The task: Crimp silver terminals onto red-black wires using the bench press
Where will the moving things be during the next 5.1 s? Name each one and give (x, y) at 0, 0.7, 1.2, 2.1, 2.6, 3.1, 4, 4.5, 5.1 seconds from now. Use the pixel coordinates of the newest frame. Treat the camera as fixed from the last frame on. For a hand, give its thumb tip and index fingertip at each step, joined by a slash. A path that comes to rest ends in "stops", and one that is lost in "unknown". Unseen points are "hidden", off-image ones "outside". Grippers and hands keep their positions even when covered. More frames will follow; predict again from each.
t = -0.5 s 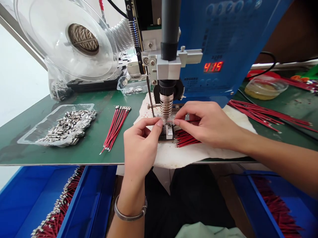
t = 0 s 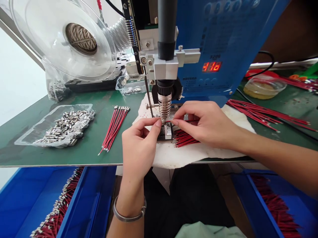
red-black wire: (188, 122) (188, 121) (189, 121) (189, 120) (189, 121) (189, 121) (189, 121) (189, 121) (192, 135)
silver terminal: (163, 123) (164, 121) (164, 121) (164, 122) (164, 122) (164, 123) (164, 123) (165, 123) (167, 137)
left hand: (161, 122)/(161, 122) (162, 122)/(161, 121) (163, 119)/(162, 124) (162, 121)/(162, 125) (159, 117)/(158, 123) (157, 117)/(158, 125) (155, 117)/(158, 126) (156, 117)/(157, 125) (199, 144)/(203, 155)
right hand: (174, 121)/(175, 125) (176, 122)/(175, 124) (176, 123)/(176, 125) (177, 122)/(173, 125) (177, 121)/(172, 125) (178, 122)/(172, 126) (177, 122)/(172, 125) (178, 123)/(173, 125) (181, 136)/(184, 143)

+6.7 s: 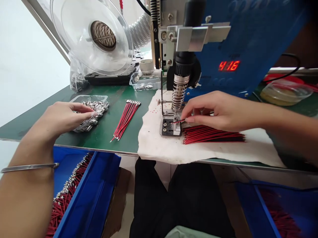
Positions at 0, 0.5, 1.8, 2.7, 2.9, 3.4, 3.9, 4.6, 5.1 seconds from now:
silver terminal: (94, 114) (117, 100) (175, 117) stops
left hand: (102, 106)/(93, 116) (115, 93)/(117, 101) (175, 114)/(172, 117) (175, 114)/(171, 116) stops

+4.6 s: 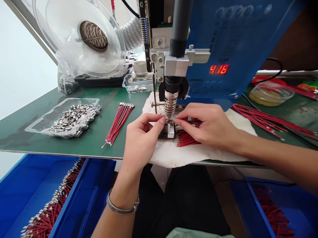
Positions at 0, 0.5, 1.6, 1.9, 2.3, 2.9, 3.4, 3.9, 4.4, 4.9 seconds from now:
red-black wire: (190, 121) (190, 121) (190, 120) (191, 121) (191, 121) (191, 121) (191, 122) (192, 122) (192, 122) (194, 131)
silver terminal: (167, 121) (168, 121) (168, 120) (169, 121) (168, 121) (168, 121) (168, 122) (168, 122) (169, 122) (172, 130)
left hand: (167, 119)/(165, 121) (167, 119)/(165, 121) (168, 117)/(165, 122) (168, 120)/(165, 123) (168, 118)/(165, 121) (164, 114)/(162, 125) (160, 112)/(159, 129) (157, 112)/(152, 136) (153, 115)/(151, 140) (191, 139)/(192, 159)
right hand: (178, 121)/(177, 124) (177, 121)/(177, 124) (178, 121)/(176, 122) (179, 121)/(177, 123) (181, 122)/(176, 125) (180, 121)/(176, 124) (181, 121)/(177, 125) (180, 123)/(176, 125) (182, 122)/(177, 124) (185, 133)/(185, 138)

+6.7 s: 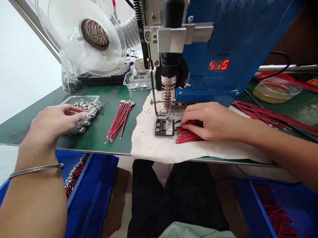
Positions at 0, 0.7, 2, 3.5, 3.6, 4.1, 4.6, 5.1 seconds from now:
red-black wire: (193, 123) (193, 118) (188, 118) stops
silver terminal: hidden (125, 106) (165, 116) stops
left hand: (87, 115)/(83, 115) (125, 108)/(123, 111) (164, 113)/(161, 117) (164, 114)/(161, 117) (164, 114)/(161, 117) (164, 115)/(161, 117) (165, 114)/(162, 119) (164, 115)/(161, 120)
right hand: (186, 125)/(183, 130) (185, 117)/(184, 119) (176, 118)/(177, 120) stops

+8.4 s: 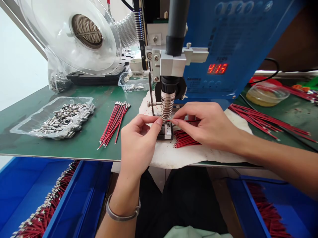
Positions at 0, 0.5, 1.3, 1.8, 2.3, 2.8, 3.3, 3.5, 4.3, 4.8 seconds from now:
left hand: (163, 120)/(160, 123) (163, 120)/(160, 123) (163, 118)/(161, 123) (163, 120)/(162, 124) (162, 118)/(160, 122) (157, 114)/(152, 133) stops

